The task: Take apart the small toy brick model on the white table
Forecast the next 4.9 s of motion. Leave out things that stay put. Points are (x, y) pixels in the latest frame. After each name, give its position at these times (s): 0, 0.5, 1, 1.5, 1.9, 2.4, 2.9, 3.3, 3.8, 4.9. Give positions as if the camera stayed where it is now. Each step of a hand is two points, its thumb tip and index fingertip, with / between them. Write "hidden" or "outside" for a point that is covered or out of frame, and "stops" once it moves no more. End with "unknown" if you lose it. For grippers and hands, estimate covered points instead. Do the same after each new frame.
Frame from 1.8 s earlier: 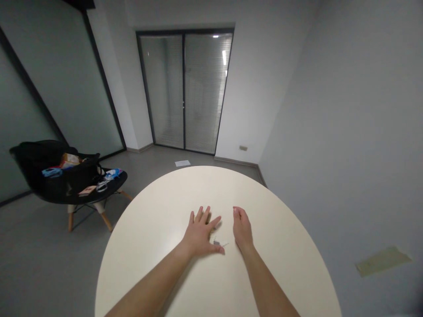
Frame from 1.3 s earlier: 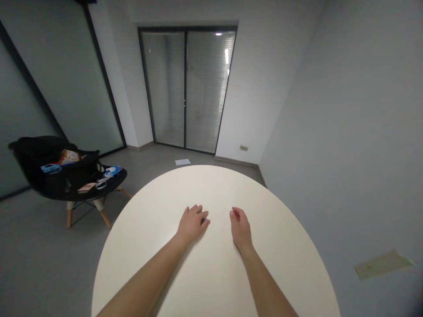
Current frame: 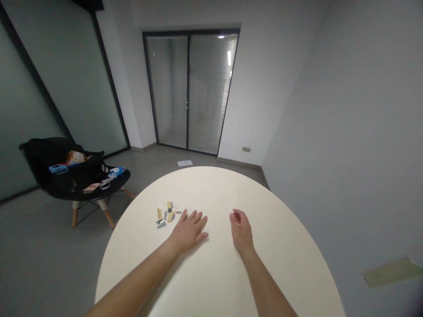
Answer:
pile of small toy bricks: (167, 216) (169, 214) (176, 215) (178, 217) (180, 218) (182, 222) (183, 220) (168, 212) (172, 211) (173, 212)
left hand: (207, 234)/(208, 218) (163, 215)/(172, 210) (179, 215)/(180, 211) (190, 221)/(194, 209) (181, 201)/(175, 195) (186, 219)/(186, 205) (188, 217)/(186, 205) (190, 228)/(194, 214) (179, 235)/(183, 215) (179, 214)/(174, 199)

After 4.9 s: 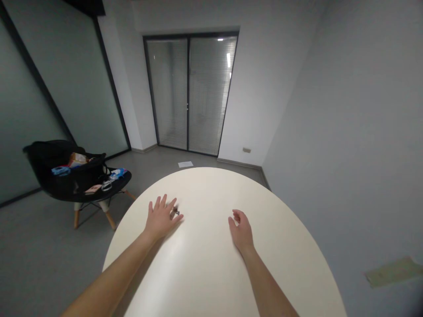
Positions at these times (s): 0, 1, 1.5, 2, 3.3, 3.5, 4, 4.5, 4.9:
left hand: (179, 215)/(175, 200) (185, 237)/(189, 219) (186, 283)/(191, 251) (187, 285)/(190, 251) unknown
right hand: (231, 218)/(233, 212) (231, 218)/(234, 210) (249, 285)/(249, 257) (245, 298)/(243, 265) (244, 298)/(242, 266) (244, 297)/(242, 266) (244, 297)/(242, 266) (256, 263)/(252, 260) (236, 235)/(236, 226)

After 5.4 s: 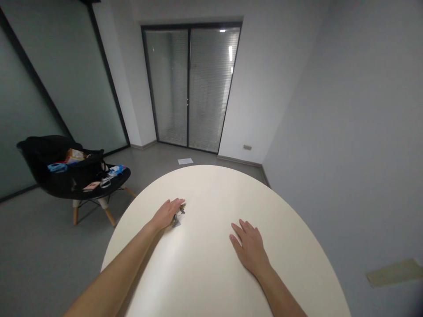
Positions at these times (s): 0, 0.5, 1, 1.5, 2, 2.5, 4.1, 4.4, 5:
pile of small toy bricks: (178, 215) (181, 220) (189, 233) (201, 250) (209, 262) (212, 263) (223, 297) (231, 279) (231, 279)
left hand: (181, 202)/(186, 202) (178, 202)/(187, 200) (189, 216)/(200, 214) (204, 232)/(213, 231) (201, 249)/(202, 229) (212, 287)/(209, 238) (201, 263)/(211, 258) (207, 247)/(209, 250) (211, 250)/(214, 256)
right hand: (233, 236)/(233, 226) (234, 235)/(233, 226) (234, 236)/(233, 227) (236, 236)/(235, 228) (238, 238)/(236, 229) (225, 252)/(218, 238) (226, 264)/(221, 271) (226, 240)/(221, 243) (224, 244)/(220, 246)

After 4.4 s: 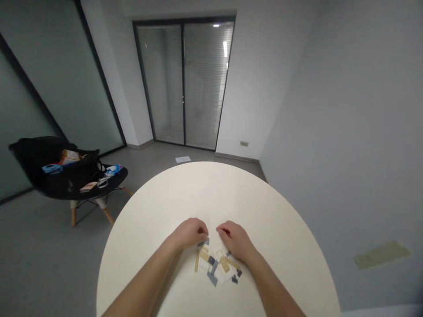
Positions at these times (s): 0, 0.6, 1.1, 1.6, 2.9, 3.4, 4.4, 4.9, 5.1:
small gray toy brick: hidden hidden (214, 224) (216, 228) (221, 222) (238, 220) (261, 218) stops
left hand: (203, 237)/(206, 239) (208, 240)/(211, 245) (216, 228)/(215, 223) (217, 226)/(213, 227) (216, 226)/(216, 232) (216, 236)/(218, 238) (231, 255)/(232, 261) (231, 258)/(232, 264) (230, 257)/(234, 260)
right hand: (221, 229)/(217, 233) (219, 233)/(216, 235) (219, 230)/(215, 227) (217, 232)/(215, 230) (223, 228)/(220, 220) (264, 219)/(264, 217) (263, 217)/(263, 215) (240, 218)/(236, 217) (239, 218)/(234, 218)

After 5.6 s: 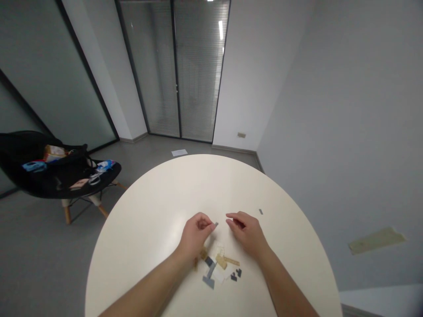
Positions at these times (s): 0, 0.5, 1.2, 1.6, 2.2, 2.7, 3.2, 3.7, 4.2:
small gray toy brick: (215, 225) (214, 223) hidden hidden (259, 204) (261, 208) (262, 212) (262, 211) hidden
left hand: (216, 225)/(211, 226) (214, 223)/(208, 223) (216, 225)/(210, 223) (216, 225)/(210, 225) (214, 223)/(210, 224) (212, 223)/(209, 223) (212, 224)/(209, 224) (209, 224)/(208, 223) (198, 236)/(198, 239)
right hand: (229, 220)/(225, 218) (216, 230)/(214, 220) (217, 230)/(212, 221) (217, 229)/(212, 223) (260, 207)/(261, 202) (268, 212)/(266, 212) (266, 212)/(263, 211) (265, 211)/(261, 211) (263, 209)/(261, 208)

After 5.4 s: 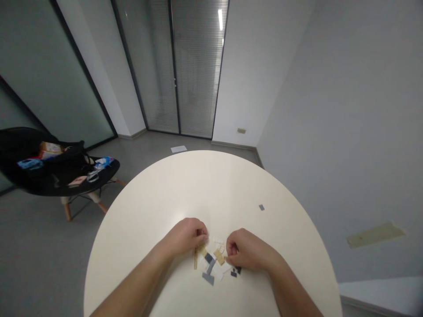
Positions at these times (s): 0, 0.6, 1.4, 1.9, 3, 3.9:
long tan toy brick: (226, 257) (219, 236) (216, 228) (231, 212) (251, 208) hidden
left hand: (204, 237)/(206, 240) (216, 235)/(216, 240) (213, 226)/(211, 229) (212, 222)/(209, 230) (198, 250)/(194, 247) (191, 246)/(193, 250)
right hand: (235, 260)/(233, 263) (218, 238)/(222, 241) (221, 232)/(218, 233) (235, 217)/(232, 217) (255, 212)/(252, 213) (246, 209)/(242, 205)

